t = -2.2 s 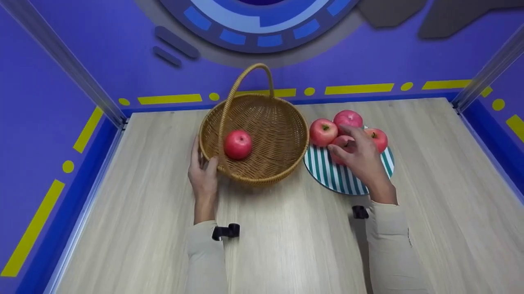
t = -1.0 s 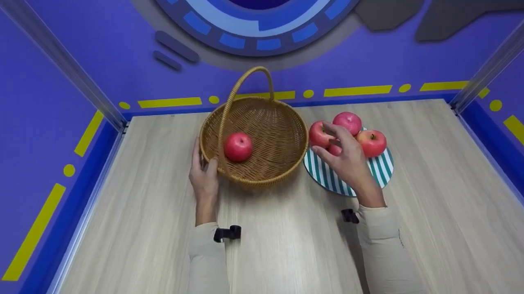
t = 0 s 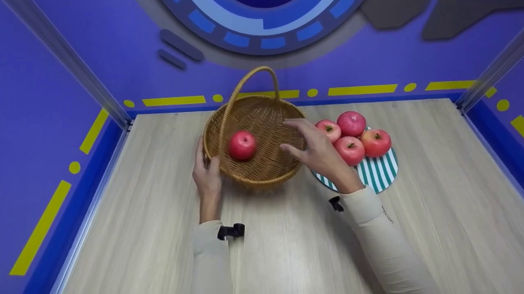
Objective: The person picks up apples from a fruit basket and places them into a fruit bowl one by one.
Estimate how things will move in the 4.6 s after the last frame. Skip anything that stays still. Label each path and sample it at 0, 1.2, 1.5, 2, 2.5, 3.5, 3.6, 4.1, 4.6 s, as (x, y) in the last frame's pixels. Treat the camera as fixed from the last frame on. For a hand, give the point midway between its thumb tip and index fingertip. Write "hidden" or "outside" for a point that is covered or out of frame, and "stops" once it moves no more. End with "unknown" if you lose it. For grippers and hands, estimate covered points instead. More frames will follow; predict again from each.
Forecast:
red apple: (242, 145) (242, 145) (242, 145) (262, 159) (264, 164) (263, 164) (263, 163) (264, 155) (270, 149)
right hand: (286, 138) (276, 143) (274, 147) (268, 152) (268, 161) (267, 163) (267, 163) (269, 158) (277, 153)

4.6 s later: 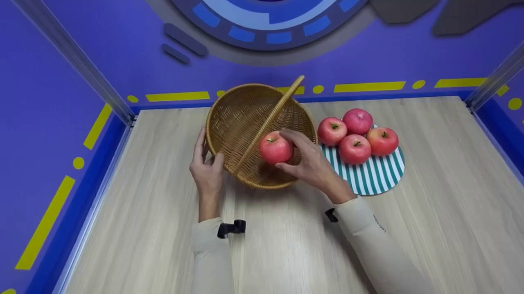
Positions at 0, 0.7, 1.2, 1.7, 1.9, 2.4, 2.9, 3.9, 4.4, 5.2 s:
red apple: (276, 148) (297, 143) (317, 139) (330, 137) (334, 139) (333, 143) (328, 147) (322, 156) stops
right hand: (282, 151) (304, 147) (324, 145) (337, 144) (341, 145) (340, 149) (335, 153) (327, 161) stops

